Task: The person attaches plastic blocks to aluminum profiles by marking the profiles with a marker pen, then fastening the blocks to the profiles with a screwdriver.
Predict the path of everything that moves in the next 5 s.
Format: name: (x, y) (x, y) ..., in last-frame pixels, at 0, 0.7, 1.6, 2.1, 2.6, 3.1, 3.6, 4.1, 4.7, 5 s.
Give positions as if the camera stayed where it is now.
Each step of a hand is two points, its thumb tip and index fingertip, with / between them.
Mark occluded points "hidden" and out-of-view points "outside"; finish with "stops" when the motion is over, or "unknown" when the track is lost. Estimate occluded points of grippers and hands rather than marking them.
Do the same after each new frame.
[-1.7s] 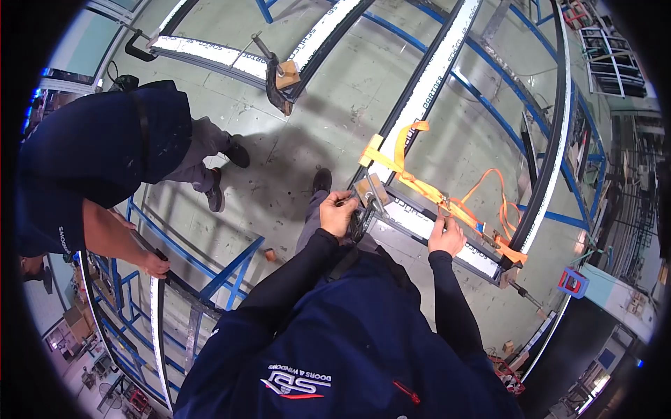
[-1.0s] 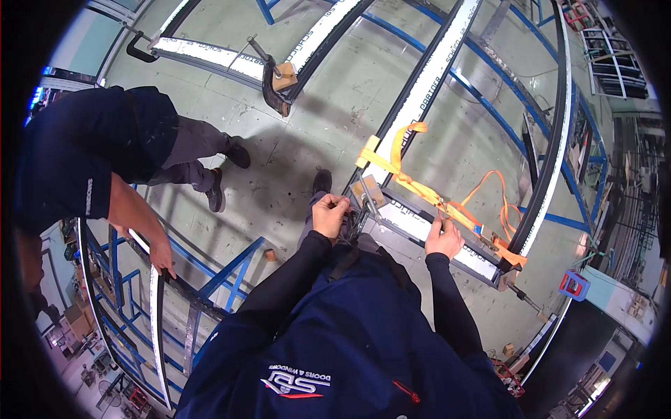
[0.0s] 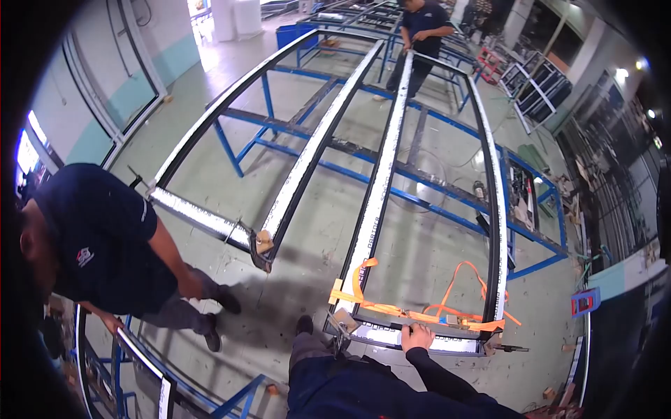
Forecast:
left hand: (288, 381)/(286, 385) (264, 350)/(260, 354) (385, 359)/(377, 356) (410, 326)/(403, 327) (407, 327)/(402, 327) (449, 375)/(435, 377) (472, 374)/(467, 375) (477, 352)/(469, 353) (502, 300)/(498, 305) (514, 291)/(510, 297)
right hand: (406, 327)/(411, 330) (405, 333)/(417, 334) outside (495, 357)/(489, 358) (479, 377)/(475, 382) (500, 397)/(497, 399) (505, 385)/(503, 387) (537, 317)/(537, 319) (529, 218)/(529, 220) (526, 214)/(525, 216)

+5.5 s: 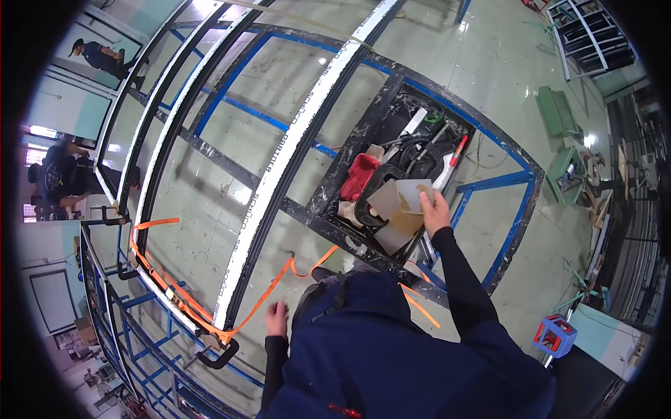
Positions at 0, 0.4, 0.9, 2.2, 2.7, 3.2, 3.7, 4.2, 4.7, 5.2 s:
brown square plastic pad: (414, 196) (302, 238) (318, 264) (291, 273) (275, 340) (276, 337) (276, 324) (275, 344) (274, 395) (272, 378)
small black C-clamp: (428, 166) (428, 166) (428, 166) hidden (429, 157) (408, 173) (393, 182) (298, 314) (235, 410) (242, 411)
left hand: (282, 301)/(284, 302) (271, 224)/(305, 209) (298, 247)/(315, 246) (289, 268)/(281, 267) (273, 335)/(260, 340) (275, 334)/(261, 341) (276, 322)/(264, 328) (274, 342)/(265, 345) (267, 393)/(268, 393) (266, 375)/(265, 374)
right hand: (419, 195)/(418, 192) (363, 234)/(370, 216) (383, 217)/(397, 192) (405, 180)/(424, 174) (428, 165)/(439, 157) (408, 168)/(407, 157) (388, 177)/(387, 166) (303, 308)/(300, 296) (239, 407)/(229, 400) (244, 411)/(240, 401)

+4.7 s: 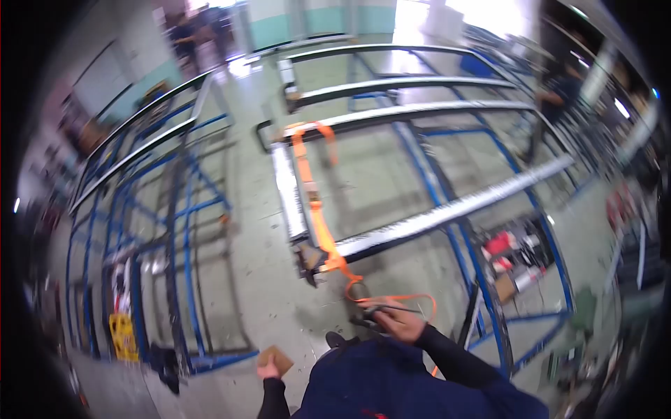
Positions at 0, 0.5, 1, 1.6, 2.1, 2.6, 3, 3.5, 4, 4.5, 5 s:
brown square plastic pad: (276, 361) (279, 346) (291, 338) (325, 349) (358, 339) (394, 325) (508, 360) outside (555, 417) (593, 396) (609, 379)
grey square plastic pad: hidden hidden hidden hidden hidden hidden hidden outside outside (591, 404) (608, 383)
small black C-clamp: (375, 317) (393, 322) (445, 336) (515, 309) (532, 310) (536, 340) (531, 407) outside outside hidden hidden
left hand: (273, 354)/(265, 355) (280, 338)/(273, 336) (296, 331)/(287, 327) (330, 342)/(308, 342) (360, 343)/(343, 343) (405, 322)/(391, 314) (516, 355)/(510, 354) outside (560, 413)/(555, 416) (598, 392)/(592, 397) (609, 367)/(605, 369)
right hand: (375, 319)/(366, 305) (381, 327)/(383, 313) (436, 333)/(438, 324) (500, 312)/(499, 303) (518, 312)/(516, 305) (523, 341)/(524, 335) (523, 399)/(517, 401) outside outside (593, 405)/(590, 406) (610, 382)/(606, 384)

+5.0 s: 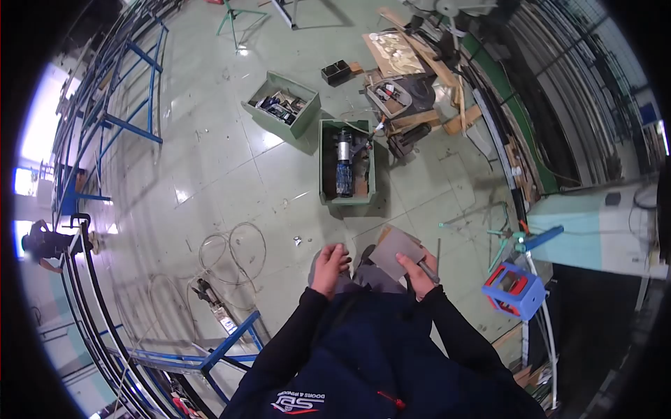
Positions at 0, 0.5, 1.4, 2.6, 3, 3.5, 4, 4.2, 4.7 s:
brown square plastic pad: (392, 241) (363, 181) (359, 188) (364, 198) (363, 197) hidden hidden hidden hidden
grey square plastic pad: (398, 255) (368, 189) (362, 192) (368, 201) (367, 200) (366, 170) (309, 212) (289, 260) (303, 401)
small black C-clamp: (425, 272) (381, 193) (374, 193) (380, 201) (381, 199) (379, 172) (322, 201) (297, 250) (301, 401)
left hand: (340, 246)/(344, 248) (333, 173)/(332, 181) (328, 165)/(326, 167) (329, 170)/(325, 183) (333, 172)/(327, 180) (345, 264)/(341, 264) (379, 308)/(389, 301) (388, 322)/(393, 311) (358, 414)/(357, 407)
right hand: (400, 256)/(403, 248) (369, 186)/(371, 187) (362, 189)/(364, 190) (368, 198)/(371, 201) (369, 197)/(370, 199) (363, 166)/(370, 167) (303, 212)/(303, 210) (285, 270)/(283, 265) (299, 416)/(297, 408)

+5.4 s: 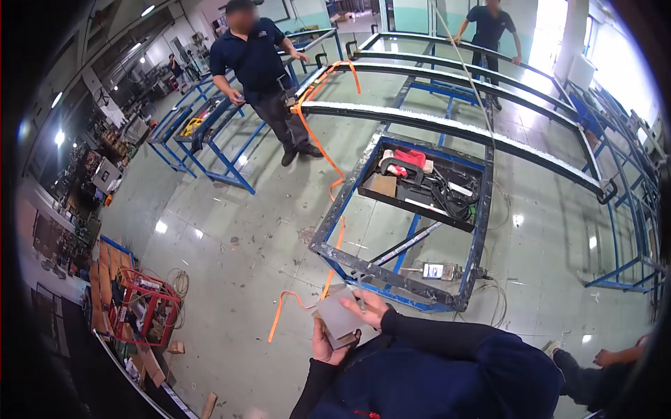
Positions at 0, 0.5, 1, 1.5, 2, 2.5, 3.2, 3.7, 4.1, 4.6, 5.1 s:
brown square plastic pad: (335, 327) (328, 273) (341, 266) (334, 262) (424, 260) (548, 390) (603, 354) (642, 292) (647, 231) (637, 169) (620, 128)
grey square plastic pad: (340, 313) (340, 264) (408, 199) (429, 196) (429, 196) (429, 196) hidden hidden hidden hidden hidden
small black C-clamp: (358, 304) (372, 239) (435, 192) (406, 211) (456, 282) (533, 411) (600, 370) (642, 303) (651, 242) (641, 176) (624, 134)
left hand: (312, 319)/(337, 309) (304, 265)/(327, 249) (316, 251)/(341, 244) (311, 252)/(332, 243) (418, 240)/(433, 245) (537, 357)/(537, 348) (600, 346)/(596, 348) (642, 290)/(638, 294) (643, 228)/(641, 232) (621, 154)/(619, 158) (576, 114)/(574, 118)
right hand: (342, 303)/(343, 299) (344, 234)/(343, 246) (420, 186)/(417, 196) (404, 192)/(401, 202) (430, 266)/(425, 269) (547, 393)/(539, 393) (605, 357)/(599, 360) (644, 294)/(641, 296) (650, 233)/(647, 234) (639, 170)/(637, 172) (622, 129)/(620, 130)

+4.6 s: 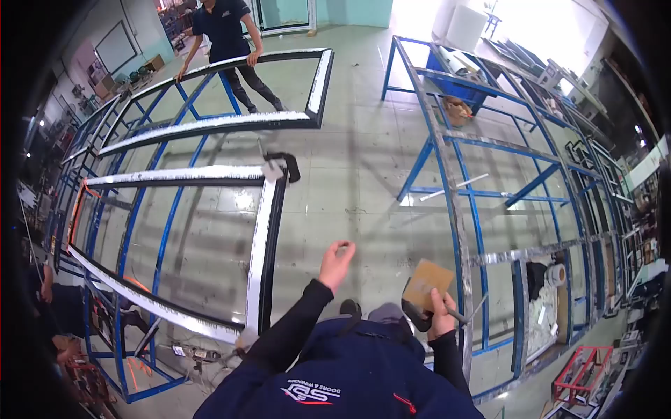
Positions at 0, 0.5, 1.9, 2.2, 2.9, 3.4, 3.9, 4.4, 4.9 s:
brown square plastic pad: (428, 285) (430, 121) (371, 22) (354, 19) (324, 20) (323, 21) (325, 21) (325, 21) (330, 30)
small black C-clamp: (435, 313) (444, 134) (380, 22) (363, 19) (332, 17) (330, 17) (332, 17) (331, 17) (325, 18)
left hand: (350, 244)/(349, 251) (305, 125)/(299, 136) (338, 48)/(329, 43) (339, 46)/(330, 41) (325, 42)/(314, 42) (330, 45)/(322, 45) (329, 43)/(323, 43) (324, 18)/(323, 25) (328, 29)/(326, 33)
right hand: (435, 290)/(429, 291) (436, 120)/(432, 126) (372, 20)/(373, 24) (355, 17)/(356, 20) (325, 17)/(325, 21) (324, 18)/(325, 22) (325, 18)/(327, 22) (331, 18)/(328, 21) (326, 19)/(323, 19)

